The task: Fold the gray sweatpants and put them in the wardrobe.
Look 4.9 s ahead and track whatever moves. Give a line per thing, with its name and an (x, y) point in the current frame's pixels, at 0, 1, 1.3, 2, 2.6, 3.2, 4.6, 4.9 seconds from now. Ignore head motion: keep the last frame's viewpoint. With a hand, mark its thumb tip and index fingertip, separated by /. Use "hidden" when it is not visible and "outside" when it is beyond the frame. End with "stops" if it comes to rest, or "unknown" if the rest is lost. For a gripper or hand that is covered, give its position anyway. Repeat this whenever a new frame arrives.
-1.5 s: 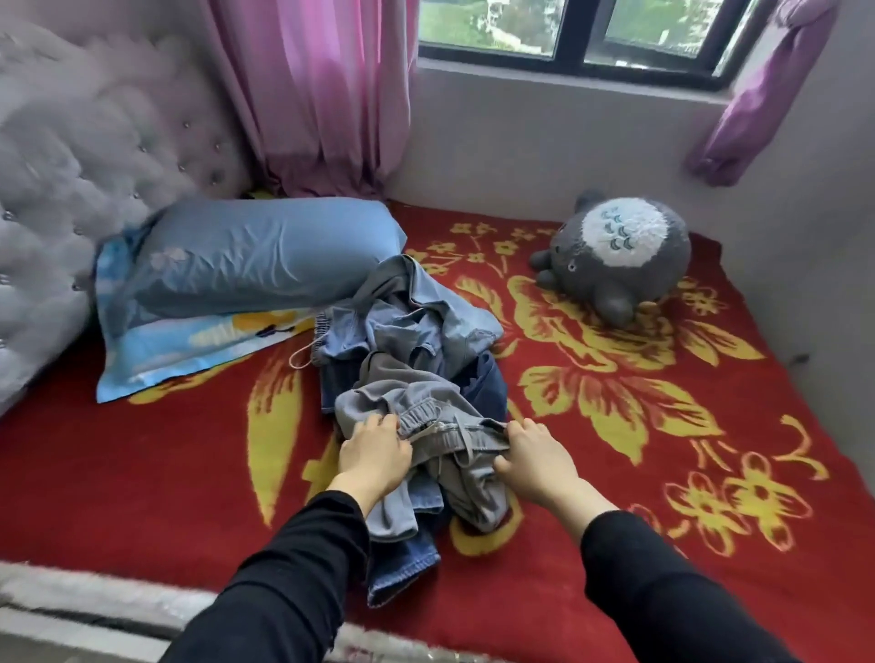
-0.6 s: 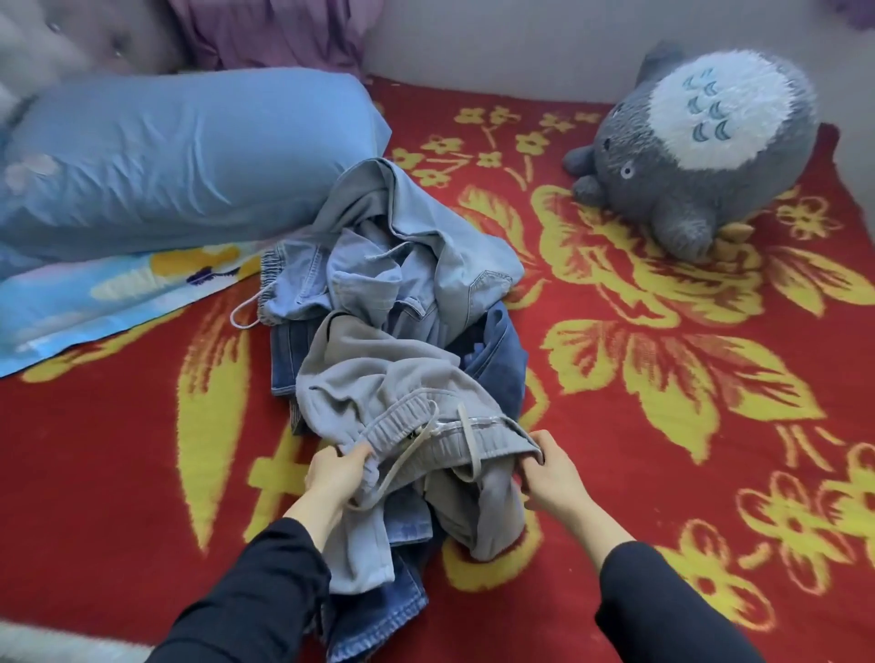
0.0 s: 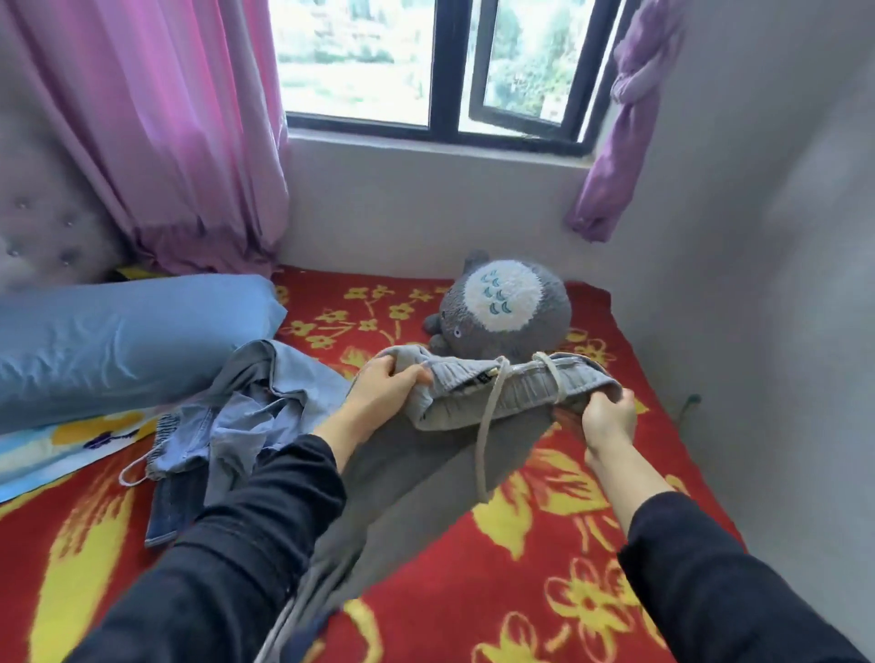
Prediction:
gray sweatpants: (431, 458) (581, 412) (561, 501) (552, 532) (566, 585) (572, 615) (499, 499) (497, 478)
left hand: (428, 369)/(426, 372) (499, 420)/(515, 410) (487, 575)/(473, 540) (486, 660)/(472, 623) outside outside (474, 416)/(473, 420) (457, 395)/(457, 394)
right hand: (592, 394)/(589, 382) (668, 425)/(676, 423) (669, 603)/(671, 594) outside outside outside (500, 410)/(495, 409) (500, 377)/(501, 377)

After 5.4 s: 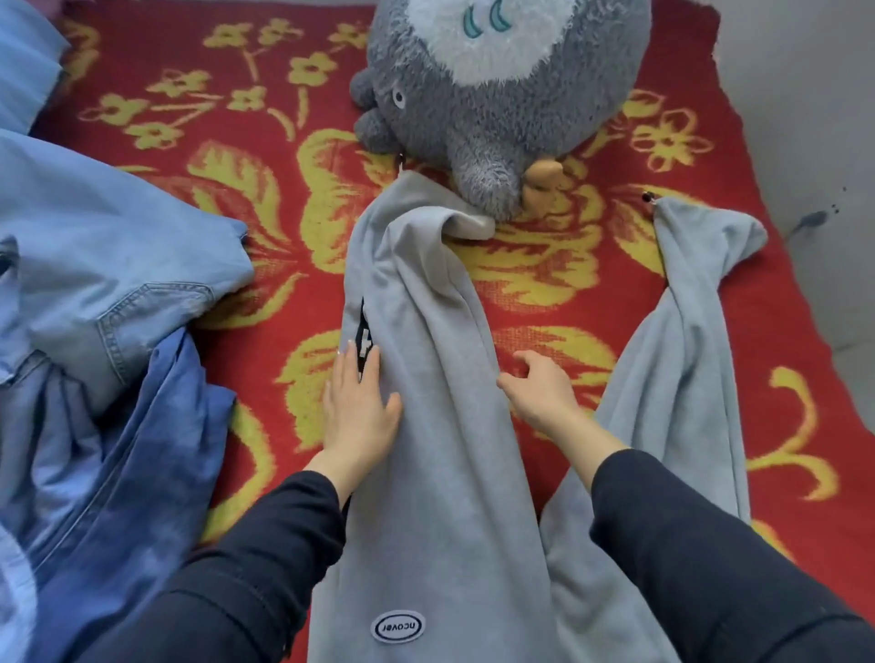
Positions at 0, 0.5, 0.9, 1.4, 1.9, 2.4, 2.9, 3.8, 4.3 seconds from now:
gray sweatpants: (458, 526) (537, 588) (552, 628) outside outside outside (661, 559) (653, 482) (640, 514)
left hand: (394, 388)/(372, 339) outside/(495, 599) outside outside outside (618, 622)/(604, 555) (647, 422)/(629, 411) (614, 316)/(606, 291) (488, 323)/(482, 301)
right hand: (502, 375)/(517, 350) outside/(689, 624) outside outside outside (746, 569)/(740, 516) (713, 378)/(720, 366) (750, 284)/(736, 276) (594, 313)/(605, 280)

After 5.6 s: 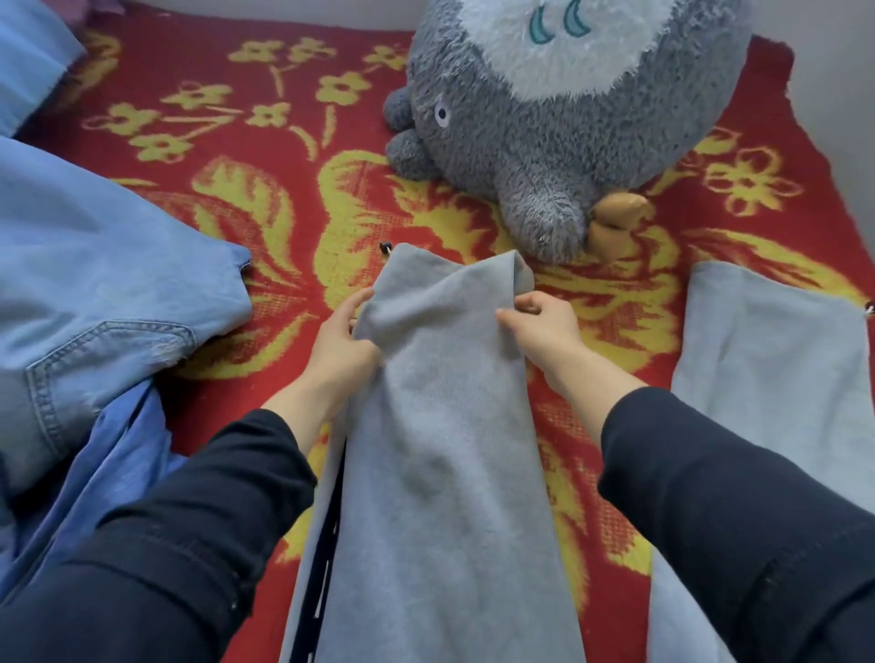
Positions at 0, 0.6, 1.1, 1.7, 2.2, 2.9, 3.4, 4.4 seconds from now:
gray sweatpants: (437, 533) (439, 501) (705, 639) (697, 655) outside (428, 659) outside outside
left hand: (374, 357)/(378, 291) (385, 296)/(376, 245) (647, 451)/(636, 394) outside/(813, 533) outside (355, 567)/(335, 509) outside outside
right hand: (496, 311)/(501, 312) (508, 287)/(508, 254) (674, 365)/(671, 343) (849, 459)/(844, 425) (806, 396)/(808, 312) (442, 474)/(446, 408) outside outside

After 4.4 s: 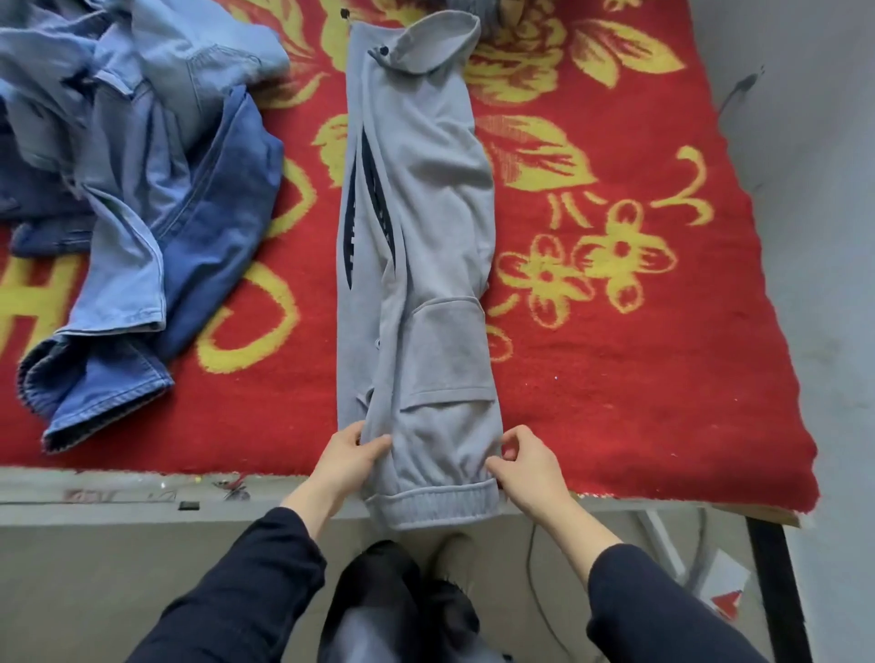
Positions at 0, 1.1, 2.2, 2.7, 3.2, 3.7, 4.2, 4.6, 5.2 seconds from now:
gray sweatpants: (424, 294) (419, 297) (418, 200) (410, 171) (412, 215) (419, 257) (420, 291) (430, 339) (414, 221)
left hand: (392, 432)/(396, 436) (358, 446)/(330, 417) (372, 160)/(354, 146) (363, 157)/(349, 139) (368, 170)/(341, 122) (373, 342)/(336, 276) (377, 484)/(365, 471) (390, 531)/(368, 453) (354, 157)/(345, 157)
right hand: (493, 462)/(498, 451) (481, 437)/(504, 414) (407, 106)/(421, 57) (375, 39)/outside (417, 163)/(423, 137) (453, 321)/(473, 277) (466, 472)/(487, 469) (507, 496)/(531, 467) (488, 151)/(466, 164)

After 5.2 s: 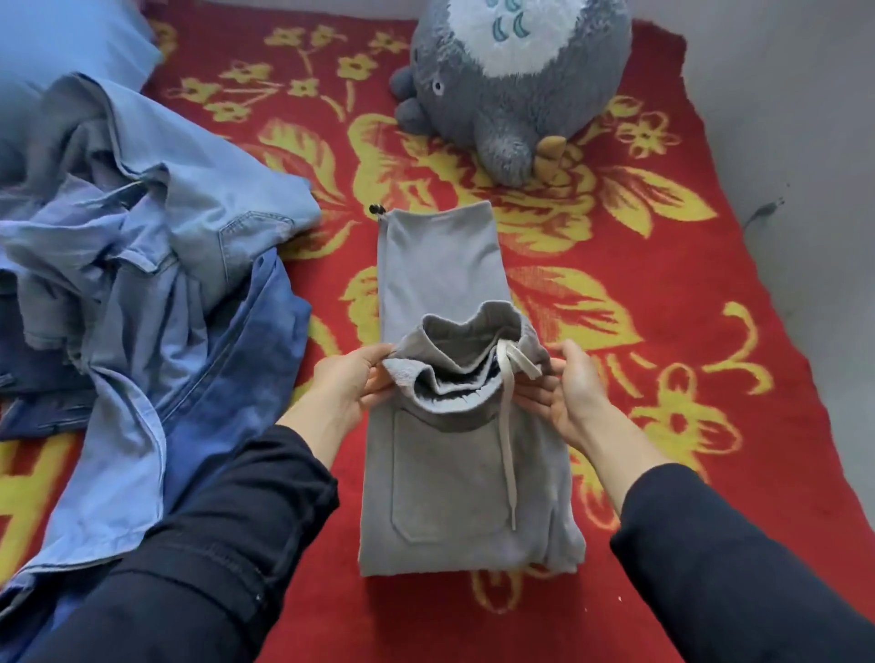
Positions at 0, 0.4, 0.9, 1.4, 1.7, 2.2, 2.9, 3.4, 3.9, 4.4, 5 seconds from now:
gray sweatpants: (462, 431) (456, 325) (454, 333) (453, 336) (460, 426) (477, 467) (467, 437) (464, 457) (403, 630) hidden hidden
left hand: (394, 351)/(386, 359) (406, 212)/(399, 204) (432, 448)/(416, 396) (417, 453)/(427, 413) (431, 560)/(409, 571) (430, 431)/(417, 445) (446, 356)/(427, 338) (431, 411)/(428, 396) (360, 636)/(351, 568) unknown
right hand: (544, 351)/(520, 365) (494, 220)/(490, 210) (525, 436)/(531, 392) (521, 442)/(494, 412) (543, 552)/(553, 565) (536, 439)/(557, 444) (486, 384)/(485, 338) (497, 414)/(490, 373) (450, 597)/(448, 545) unknown

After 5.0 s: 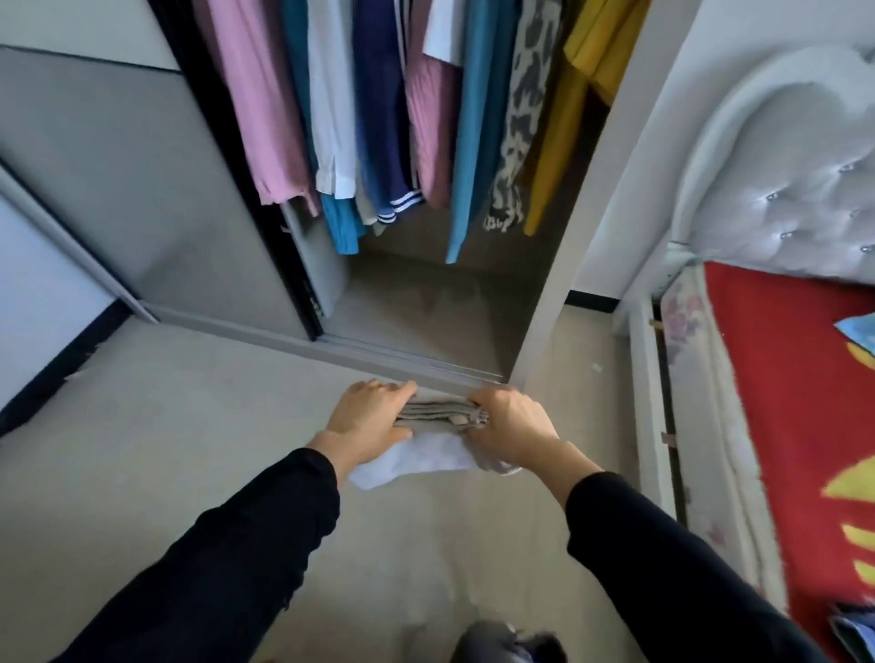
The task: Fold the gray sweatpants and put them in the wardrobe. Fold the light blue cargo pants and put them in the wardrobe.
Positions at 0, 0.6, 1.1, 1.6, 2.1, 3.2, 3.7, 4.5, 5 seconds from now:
gray sweatpants: (437, 437) (344, 296) (349, 296) (374, 306) (380, 292) (365, 263) (365, 263) hidden hidden
left hand: (413, 425)/(408, 397) (326, 291)/(326, 276) (328, 288)/(337, 282) (357, 319)/(366, 314) (358, 304)/(367, 296) (362, 297)/(368, 289) (390, 272)/(405, 272) (798, 528)/(815, 528) outside
right hand: (467, 424)/(464, 408) (362, 283)/(365, 282) (364, 292)/(365, 284) (386, 330)/(384, 325) (390, 314)/(390, 304) (370, 301)/(385, 285) (380, 291)/(410, 282) (835, 641)/outside outside

